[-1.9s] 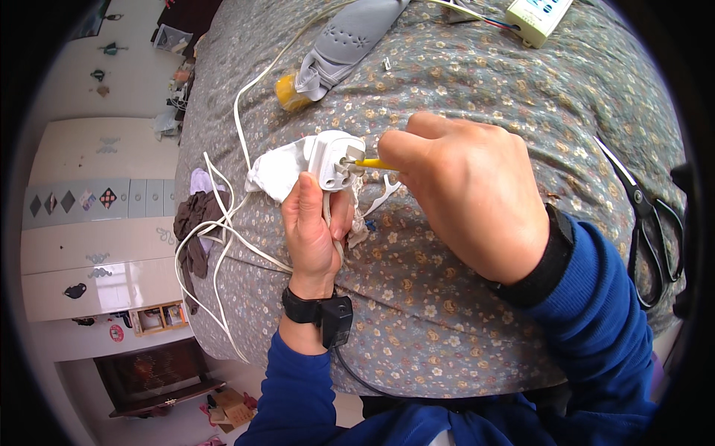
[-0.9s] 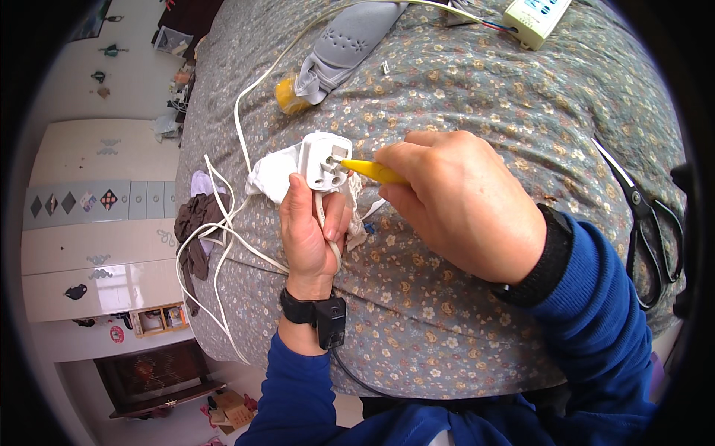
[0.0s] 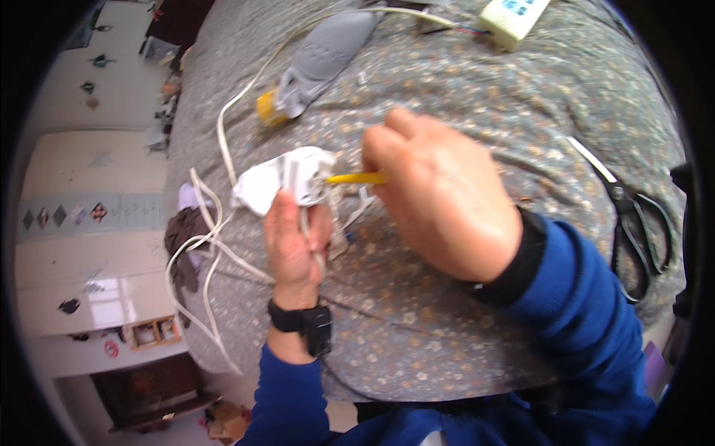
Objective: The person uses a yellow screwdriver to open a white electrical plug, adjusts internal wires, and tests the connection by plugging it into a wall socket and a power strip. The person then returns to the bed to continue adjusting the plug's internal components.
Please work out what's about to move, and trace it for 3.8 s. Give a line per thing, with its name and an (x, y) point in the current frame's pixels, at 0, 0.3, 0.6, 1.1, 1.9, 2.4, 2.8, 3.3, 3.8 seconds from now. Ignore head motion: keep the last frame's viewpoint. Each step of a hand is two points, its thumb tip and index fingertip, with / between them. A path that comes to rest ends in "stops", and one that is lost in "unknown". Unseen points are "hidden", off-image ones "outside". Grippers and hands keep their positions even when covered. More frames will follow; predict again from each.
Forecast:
yellow screwdriver: (362, 178) (334, 182) (341, 178) (361, 185) (342, 186) (341, 183) (360, 183) (361, 181) (366, 180)
left hand: (269, 197)/(313, 185) (270, 193)/(300, 193) (271, 194)/(298, 203) (276, 192)/(316, 180) (264, 187)/(306, 170) (269, 188)/(307, 182) (276, 188)/(308, 186) (277, 187)/(309, 191) (279, 191)/(317, 187)
right hand: (392, 178)/(390, 162) (369, 192)/(381, 179) (370, 181)/(382, 170) (366, 200)/(382, 187) (366, 196)/(394, 199) (358, 196)/(384, 196) (374, 192)/(382, 174) (380, 185)/(380, 175) (389, 184)/(384, 168)

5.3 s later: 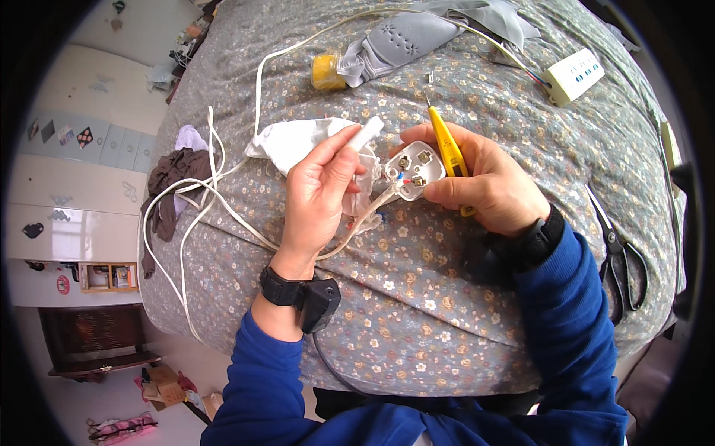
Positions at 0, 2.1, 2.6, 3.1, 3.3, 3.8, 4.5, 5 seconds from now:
yellow screwdriver: (449, 149) (465, 140) (469, 136) (474, 135) (473, 136) (469, 136) (453, 154) (461, 155)
white electrical plug body: (413, 171) (411, 175) (408, 171) (410, 161) (409, 161) (408, 172) (395, 161) (396, 155)
white plug cover: (364, 135) (369, 149) stops
left hand: (350, 155)/(357, 132) (387, 198)/(379, 200) (388, 204)/(381, 207) (391, 206)/(377, 207) (387, 203)/(375, 201) (381, 198)/(373, 192) (386, 189)/(377, 143) (385, 191)/(370, 140)
right hand: (427, 198)/(405, 140) (424, 186)/(412, 146) (424, 189)/(410, 138) (421, 177)/(416, 129) (419, 178)/(416, 129) (422, 185)/(412, 141) (420, 181)/(423, 165) (426, 182)/(427, 174)

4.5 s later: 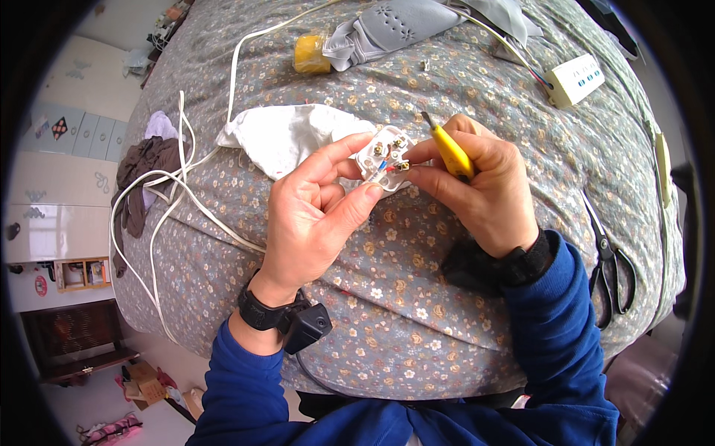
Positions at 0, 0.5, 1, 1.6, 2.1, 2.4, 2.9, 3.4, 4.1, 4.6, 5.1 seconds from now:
yellow screwdriver: (451, 152) (460, 153) (458, 140) (459, 156) (459, 156) (470, 145) (462, 165) (461, 163) (438, 180) (445, 165) (453, 164)
white electrical plug body: (385, 155) (388, 149) (396, 154) (387, 145) (387, 147) (379, 148) (387, 150) (399, 173) (394, 182) (405, 187) (409, 208)
white power cord: (221, 225) (222, 225) (224, 224) (230, 215) (230, 213) (228, 211) (228, 212) (226, 215) (226, 215) (223, 217) (218, 218)
left hand: (374, 187)/(365, 134) (373, 189)/(359, 131) (377, 194)/(375, 138) (369, 191)/(344, 122) (367, 193)/(347, 127) (362, 189)/(341, 120) (367, 193)/(348, 123) (377, 200)/(369, 146) (374, 196)/(373, 160) (370, 201)/(370, 150) (373, 216)/(374, 199)
right hand: (412, 179)/(418, 161) (420, 181)/(422, 172) (420, 165)/(418, 177) (427, 176)/(414, 180) (422, 160)/(410, 177) (425, 171)/(416, 162) (420, 180)/(425, 171) (442, 173)/(437, 164) (436, 184)/(430, 171) (396, 232)/(391, 159) (406, 244)/(384, 184)

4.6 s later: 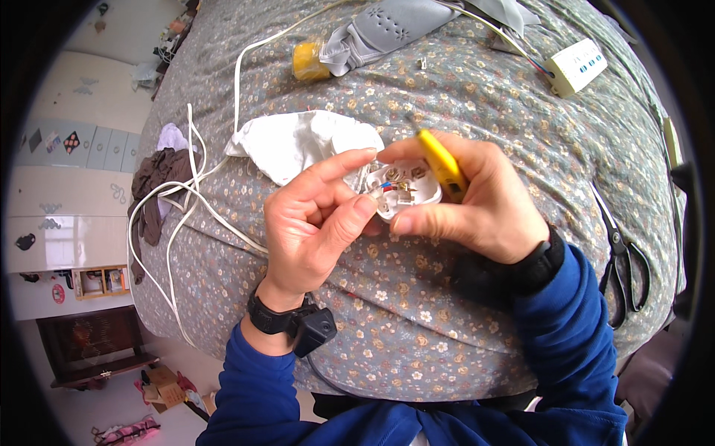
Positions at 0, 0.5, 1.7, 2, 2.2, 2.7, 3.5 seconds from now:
yellow screwdriver: (442, 164) (448, 162) (424, 145) (419, 153) (415, 165) (416, 164) (407, 163)
white electrical plug body: (403, 188) (407, 210) (318, 123) (310, 123) (309, 122) (317, 123) (316, 125)
white power cord: (228, 225) (223, 226) (204, 222) stops
left hand: (369, 204)/(367, 154) (373, 219)/(372, 202) (317, 161)/(285, 124) (309, 156)/(279, 121) (310, 157)/(279, 121) (315, 161)/(288, 127) (318, 163)/(292, 128)
right hand: (395, 233)/(390, 161) (404, 246)/(382, 187) (436, 167)/(422, 137) (438, 170)/(428, 140) (436, 179)/(425, 153) (436, 182)/(423, 156) (432, 159)/(424, 156)

